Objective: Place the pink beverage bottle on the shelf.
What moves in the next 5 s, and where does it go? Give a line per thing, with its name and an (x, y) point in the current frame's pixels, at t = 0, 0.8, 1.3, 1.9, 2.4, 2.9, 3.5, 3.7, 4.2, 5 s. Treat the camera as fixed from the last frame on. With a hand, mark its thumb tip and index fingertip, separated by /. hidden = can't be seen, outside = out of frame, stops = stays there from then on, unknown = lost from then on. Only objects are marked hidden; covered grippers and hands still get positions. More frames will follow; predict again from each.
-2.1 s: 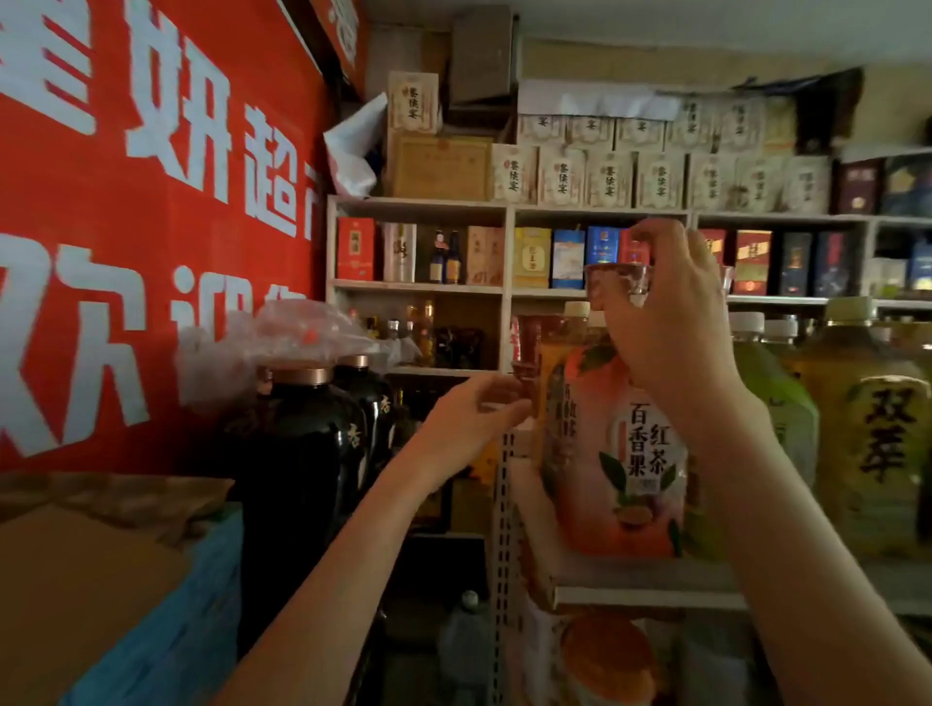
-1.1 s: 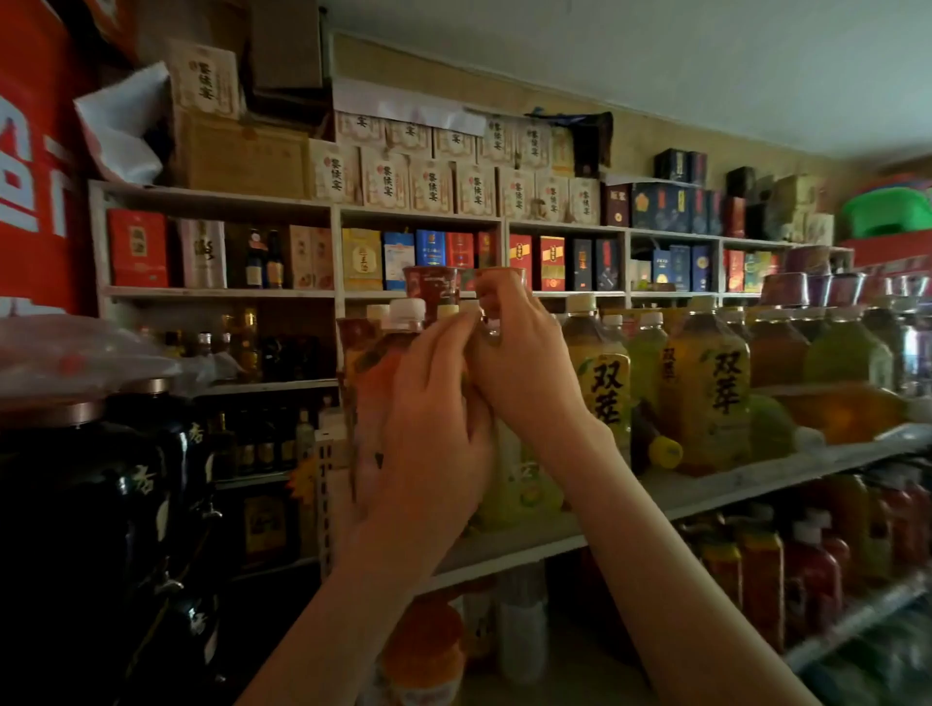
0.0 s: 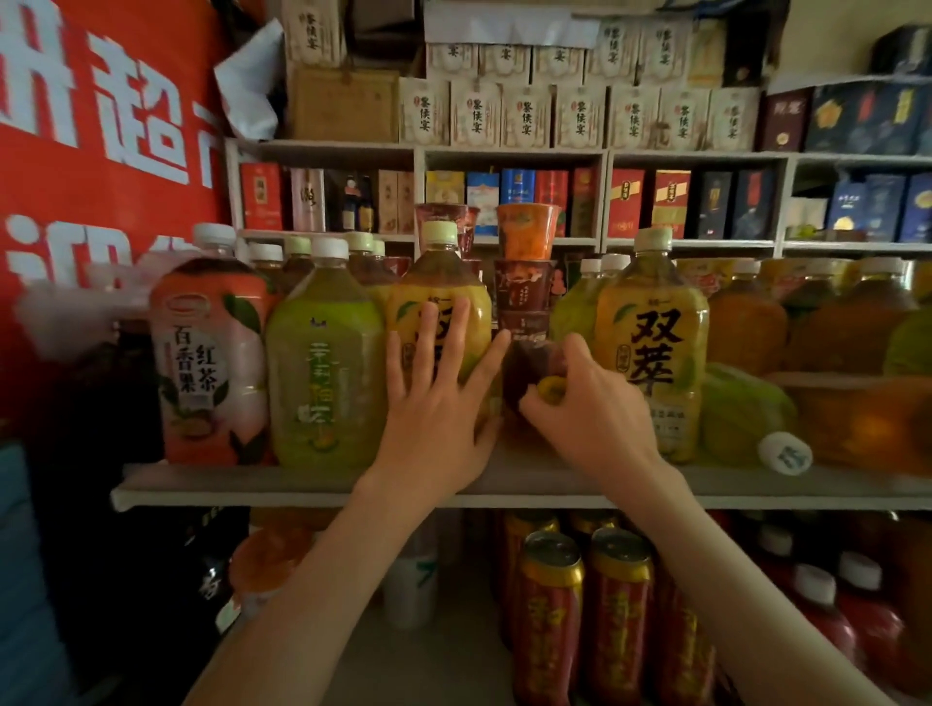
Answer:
iced black tea bottle with yellow cap: (530, 377) (559, 367) (541, 369) (543, 366) (541, 368) (545, 367) (532, 369) stops
light green tea bottle with white cap: (743, 418) (743, 418) (743, 418) (743, 418) (743, 418) (743, 418) (743, 418) (727, 403) (761, 405) (746, 369)
left hand: (497, 411)/(498, 323) (584, 400)/(511, 298) (516, 344)/(479, 275) (513, 397)/(472, 270) (507, 391)/(475, 271) (542, 385)/(478, 260) (707, 430)/(684, 322) (710, 437)/(709, 337) (747, 444)/(721, 376) (804, 336)/(753, 258)
right hand: (523, 377)/(549, 354) (526, 240)/(562, 256) (519, 254)/(549, 272) (529, 254)/(548, 273) (516, 255)/(539, 277) (518, 256)/(526, 279) (731, 317)/(741, 288) (719, 412)/(747, 358) (749, 396)/(779, 327) (754, 267)/(739, 262)

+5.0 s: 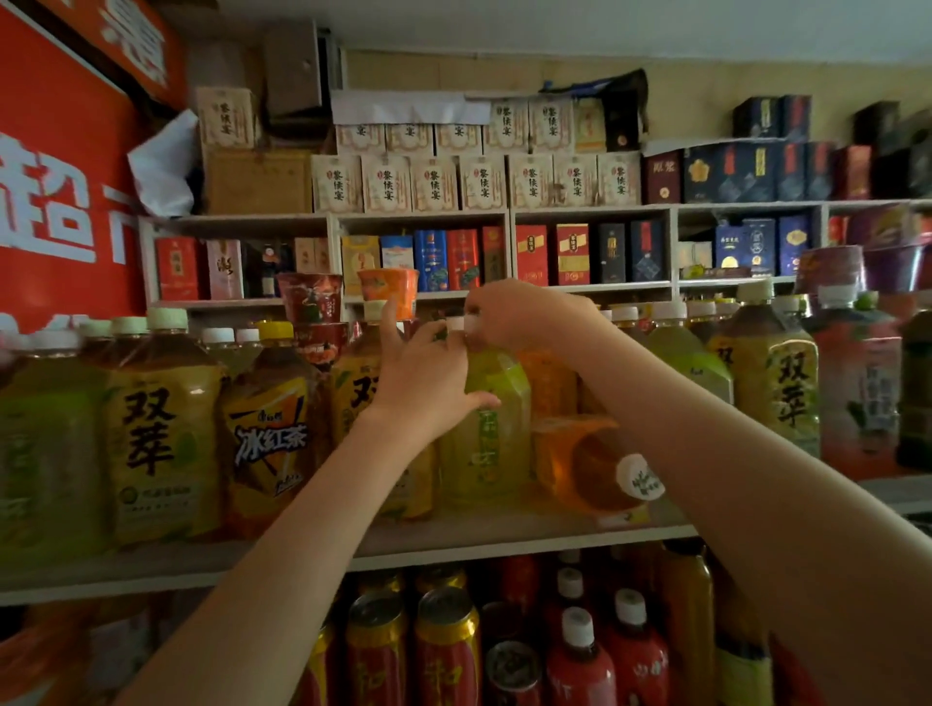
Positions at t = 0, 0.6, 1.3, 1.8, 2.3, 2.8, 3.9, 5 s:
light green tea bottle with white cap: (485, 419) (481, 412) (465, 405) stops
amber tea bottle with white cap: (588, 463) (588, 463) (596, 458) (596, 432) (575, 405) (569, 414) (603, 397) hidden
left hand: (510, 387)/(474, 319) (462, 378)/(454, 337) (630, 515)/(597, 397) (624, 490)/(591, 392) (568, 405)/(558, 322) (553, 428)/(563, 366) (890, 407)/(852, 369) outside
right hand: (465, 328)/(470, 322) (457, 334)/(463, 320) (539, 376)/(531, 375) (605, 468)/(559, 377) (566, 326)/(553, 305) (552, 367)/(528, 318) (881, 391)/(852, 369) outside

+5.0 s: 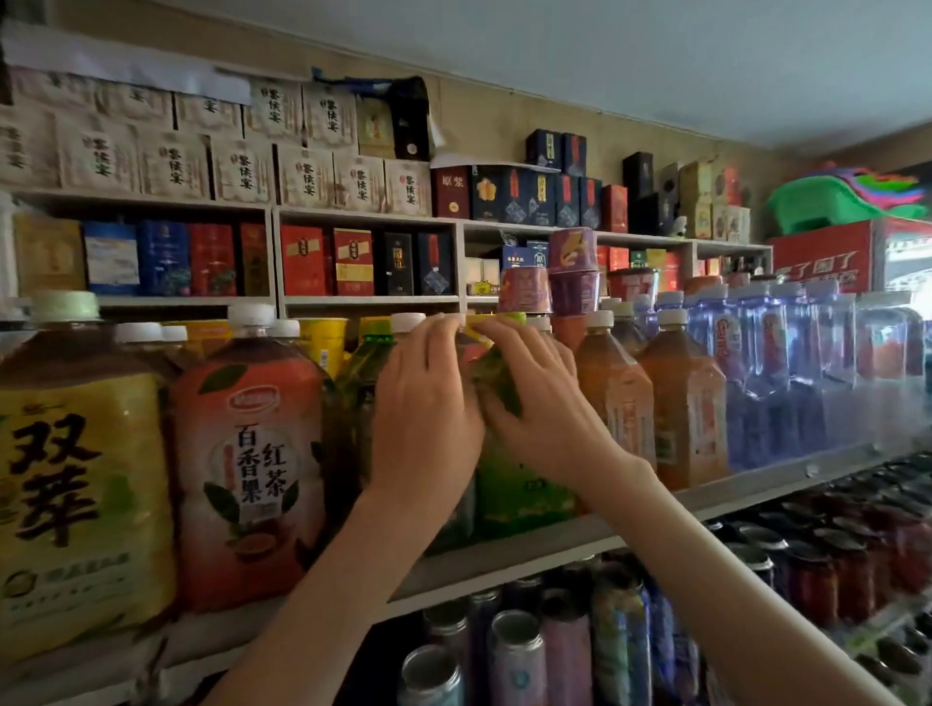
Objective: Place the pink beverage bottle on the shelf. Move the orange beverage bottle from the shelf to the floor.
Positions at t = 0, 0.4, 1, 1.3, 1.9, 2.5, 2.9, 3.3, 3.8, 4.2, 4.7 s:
orange beverage bottle with white cap: (612, 400) (612, 400) (612, 400) (612, 400) (612, 400) (602, 423) (691, 415) (744, 398) (754, 512) outside hidden
orange beverage bottle with white cap: (683, 405) (683, 405) (683, 405) (683, 405) (683, 406) (688, 406) (733, 399) (773, 379) (836, 477) outside hidden
left hand: (469, 380)/(454, 320) (570, 400)/(490, 332) (585, 417)/(474, 336) (592, 400)/(535, 305) (629, 355)/(595, 312) (623, 310)/(586, 317) (719, 319)/(653, 308) (761, 290)/(681, 278) (735, 343)/(690, 338) (675, 629)/(546, 621) unknown
right hand: (476, 387)/(470, 317) (597, 326)/(578, 288) (587, 328)/(593, 296) (586, 328)/(594, 292) (657, 314)/(656, 298) (659, 310)/(662, 320) (732, 304)/(729, 299) (786, 272)/(784, 274) (767, 315)/(753, 330) (658, 518)/(620, 506) unknown

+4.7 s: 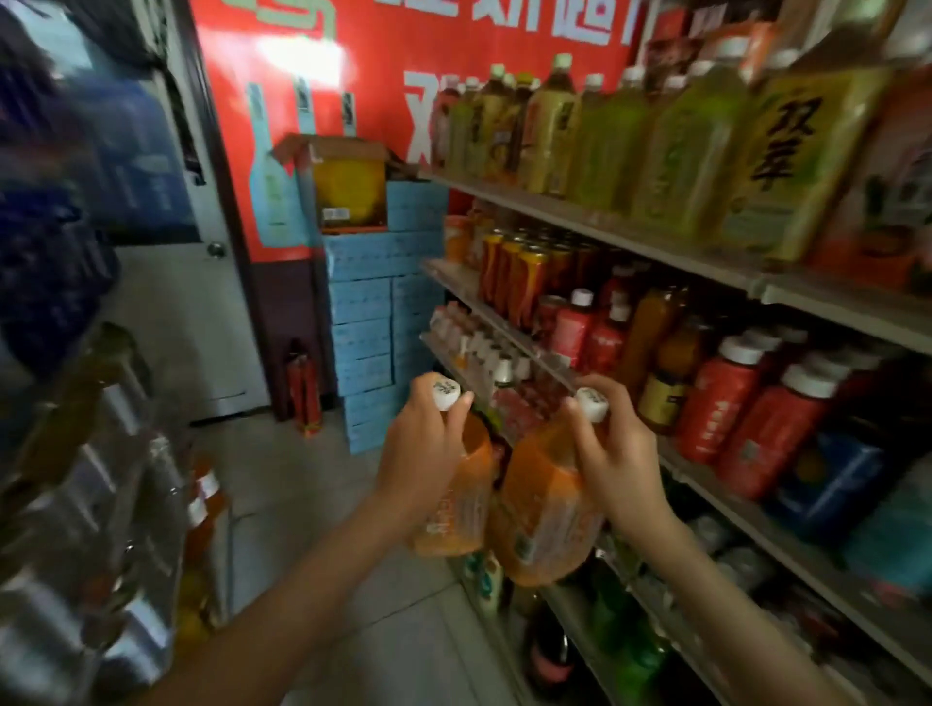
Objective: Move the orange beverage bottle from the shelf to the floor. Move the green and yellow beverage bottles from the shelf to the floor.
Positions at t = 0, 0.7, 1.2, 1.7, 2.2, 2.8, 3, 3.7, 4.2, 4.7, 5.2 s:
orange beverage bottle with white cap: (453, 485) (369, 542) (389, 605) (424, 607) (427, 597) (425, 581) stops
orange beverage bottle with white cap: (548, 498) (412, 551) (425, 612) (446, 625) (441, 621) stops
left hand: (465, 391)/(446, 377) (374, 512)/(371, 510) (396, 583)/(392, 582) (430, 592)/(427, 587) (426, 590)/(429, 576) (421, 507)/(425, 506) (415, 460)/(420, 461) (438, 316)/(446, 314) (606, 204)/(614, 196) unknown
right hand: (570, 401)/(573, 384) (414, 517)/(417, 510) (429, 579)/(431, 577) (454, 601)/(457, 597) (441, 605)/(450, 604) (433, 515)/(434, 523) (426, 466)/(424, 475) (441, 318)/(445, 320) (613, 182)/(624, 179) unknown

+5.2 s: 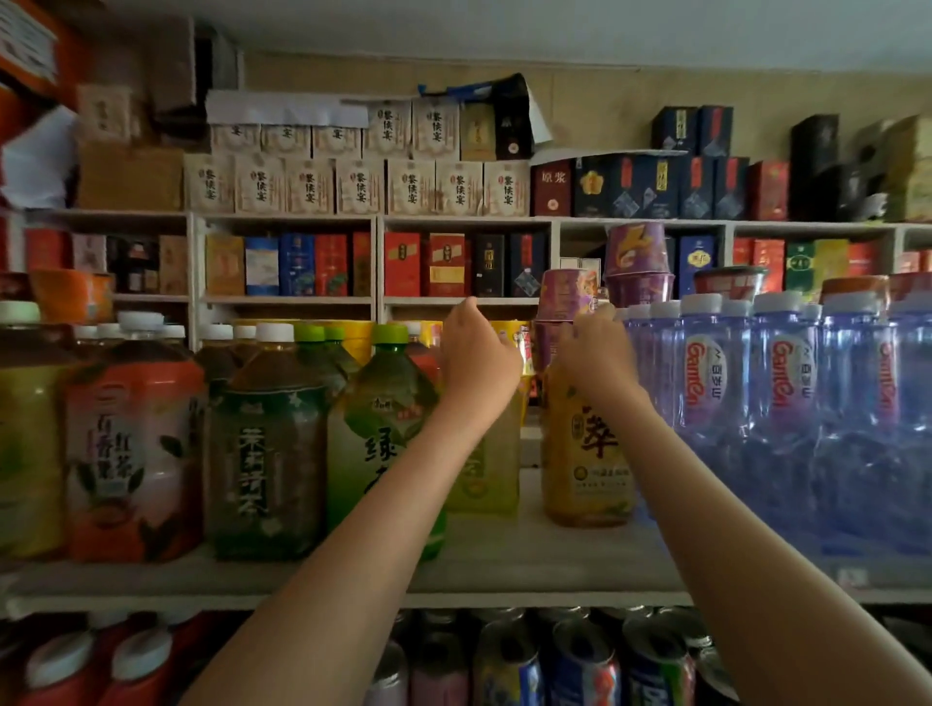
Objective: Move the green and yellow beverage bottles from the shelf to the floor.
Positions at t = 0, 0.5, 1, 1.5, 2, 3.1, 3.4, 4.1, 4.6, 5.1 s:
light green beverage bottle with white cap: (488, 434) (509, 443) (557, 400) (468, 498) outside hidden hidden outside outside outside
yellow tea bottle with pale cap: (588, 437) (604, 441) (656, 401) (665, 550) outside outside outside outside outside outside
left hand: (500, 334)/(469, 293) (540, 334)/(511, 337) (583, 255)/(544, 270) (507, 271)/(487, 320) (211, 407)/(223, 458) unknown
right hand: (567, 323)/(586, 321) (587, 321)/(601, 330) (666, 247)/(685, 259) (651, 277)/(612, 301) (329, 427)/(320, 448) outside outside outside outside outside

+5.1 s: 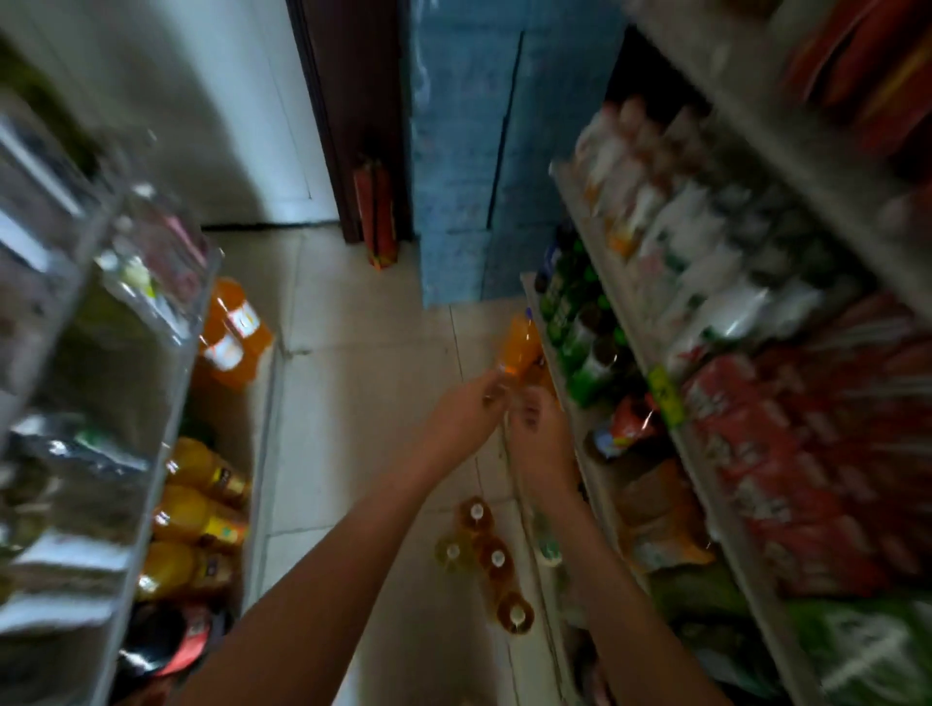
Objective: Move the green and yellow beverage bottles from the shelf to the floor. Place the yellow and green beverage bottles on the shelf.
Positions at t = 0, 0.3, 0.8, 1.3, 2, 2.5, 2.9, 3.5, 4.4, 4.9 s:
left hand: (506, 396)/(515, 380) (576, 156)/(600, 138) outside unknown
right hand: (513, 403)/(514, 392) (583, 166)/(576, 151) unknown

